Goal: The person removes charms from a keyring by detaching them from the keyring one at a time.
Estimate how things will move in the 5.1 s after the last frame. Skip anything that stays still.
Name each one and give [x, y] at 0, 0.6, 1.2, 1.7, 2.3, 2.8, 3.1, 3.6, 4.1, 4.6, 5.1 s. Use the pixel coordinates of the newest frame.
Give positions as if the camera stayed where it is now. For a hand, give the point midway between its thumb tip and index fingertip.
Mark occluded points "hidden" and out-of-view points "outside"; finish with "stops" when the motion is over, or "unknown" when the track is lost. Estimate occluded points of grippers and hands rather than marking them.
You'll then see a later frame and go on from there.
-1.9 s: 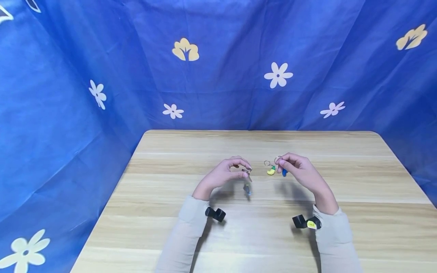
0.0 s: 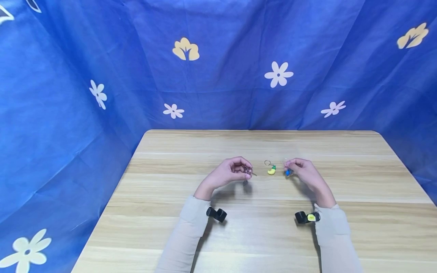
gray figure charm with ring: [246, 183] [245, 182] [245, 182] [246, 182] [245, 182] [246, 181] [247, 182] [249, 188] [263, 190] [269, 185] [268, 184]
right hand: [276, 165] [277, 166] [279, 162] [281, 159] [275, 153] [246, 170] [237, 180] [237, 184] [241, 183] [246, 177] [246, 175]

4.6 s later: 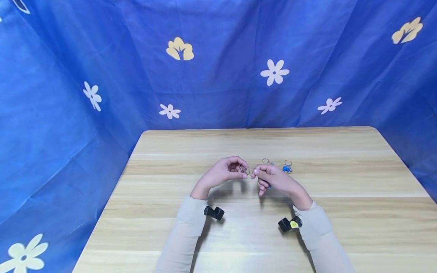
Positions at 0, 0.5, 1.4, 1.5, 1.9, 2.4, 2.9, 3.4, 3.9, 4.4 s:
gray figure charm with ring: [266, 184] [266, 183] [260, 177] stops

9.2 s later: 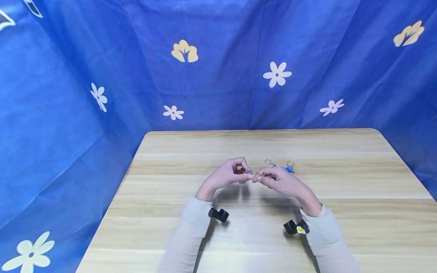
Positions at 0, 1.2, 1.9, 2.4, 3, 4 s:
left hand: [239, 177] [243, 176] [239, 173] [240, 168] [238, 166] [235, 168]
right hand: [245, 181] [250, 178] [247, 178] [250, 175] [253, 173] [245, 163]

